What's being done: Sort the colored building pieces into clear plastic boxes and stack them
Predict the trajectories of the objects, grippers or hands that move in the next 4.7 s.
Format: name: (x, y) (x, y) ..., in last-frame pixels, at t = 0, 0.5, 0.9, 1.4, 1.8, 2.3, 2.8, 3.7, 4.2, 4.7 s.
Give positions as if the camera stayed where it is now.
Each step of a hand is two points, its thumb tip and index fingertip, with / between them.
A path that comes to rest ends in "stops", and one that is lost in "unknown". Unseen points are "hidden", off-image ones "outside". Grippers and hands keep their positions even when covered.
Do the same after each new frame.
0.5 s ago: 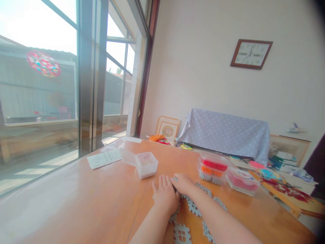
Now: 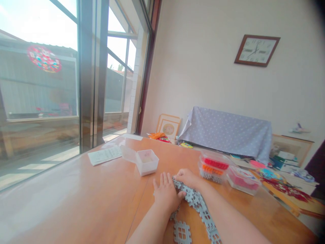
pile of gray building pieces: (192, 199) (192, 207) (196, 208) (195, 207) (196, 205) (196, 203) (189, 203) (195, 191) (197, 193) (192, 196)
left hand: (184, 193)/(170, 174) (178, 180)/(176, 173) (182, 184)/(176, 176) (178, 189)/(179, 181) (175, 178)/(175, 172) (182, 181)/(181, 175) (170, 181)/(171, 177) (172, 179)/(174, 178) (174, 178)/(174, 178) (165, 170)/(157, 159)
right hand: (175, 178)/(179, 180) (183, 178)/(186, 181) (203, 180)/(202, 180) (205, 196)/(202, 191) (209, 185)/(208, 181) (216, 183)/(212, 177) (205, 218)/(198, 194) (190, 223)/(182, 213) (213, 191)/(209, 183) (207, 192)/(204, 187)

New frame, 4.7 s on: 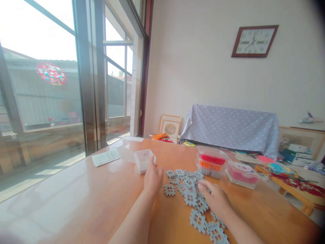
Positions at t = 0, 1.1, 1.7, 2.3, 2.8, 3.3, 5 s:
pile of gray building pieces: (189, 192) (196, 193) stops
clear box with cartoon lid: (242, 174) (242, 174) (242, 174) (240, 170) (238, 170) (241, 175) (183, 171)
bunch of red building pieces: (242, 178) (242, 178) (242, 178) (239, 173) (237, 172) (240, 178) (182, 176)
left hand: (161, 167)/(153, 158) (151, 169)/(143, 159) (167, 168)/(162, 159) (178, 179)/(178, 175) (178, 180)/(179, 177) (178, 181)/(179, 178) unknown
right hand: (201, 186)/(199, 183) (205, 185)/(203, 184) (210, 180)/(208, 175) (235, 172)/(252, 168) (232, 167)/(251, 165) (237, 173)/(255, 171) (202, 174)/(197, 174)

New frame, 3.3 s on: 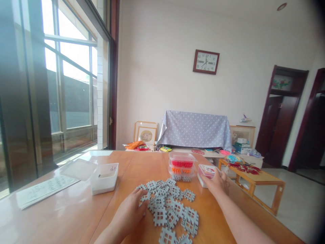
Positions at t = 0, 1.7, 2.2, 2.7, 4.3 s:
clear box with cartoon lid: (207, 175) (152, 186) (156, 188) (158, 190) (162, 191)
bunch of red building pieces: (207, 178) (149, 195) (153, 198) (157, 202) (163, 199)
right hand: (204, 174)/(216, 168) (170, 186)/(167, 185) unknown

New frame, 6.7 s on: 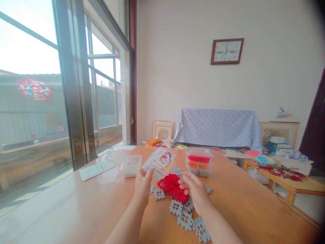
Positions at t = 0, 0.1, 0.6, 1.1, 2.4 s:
clear box with cartoon lid: (160, 163) (162, 165) (177, 171) (220, 158) (233, 175)
left hand: (153, 168)/(150, 166) (154, 168)/(155, 170) (164, 171)/(168, 173) (160, 170)/(157, 169) (172, 202)/(175, 180)
right hand: (184, 175)/(182, 175) (181, 178)/(178, 176) (176, 185)/(173, 183) (214, 166)/(214, 165) (178, 194)/(180, 175)

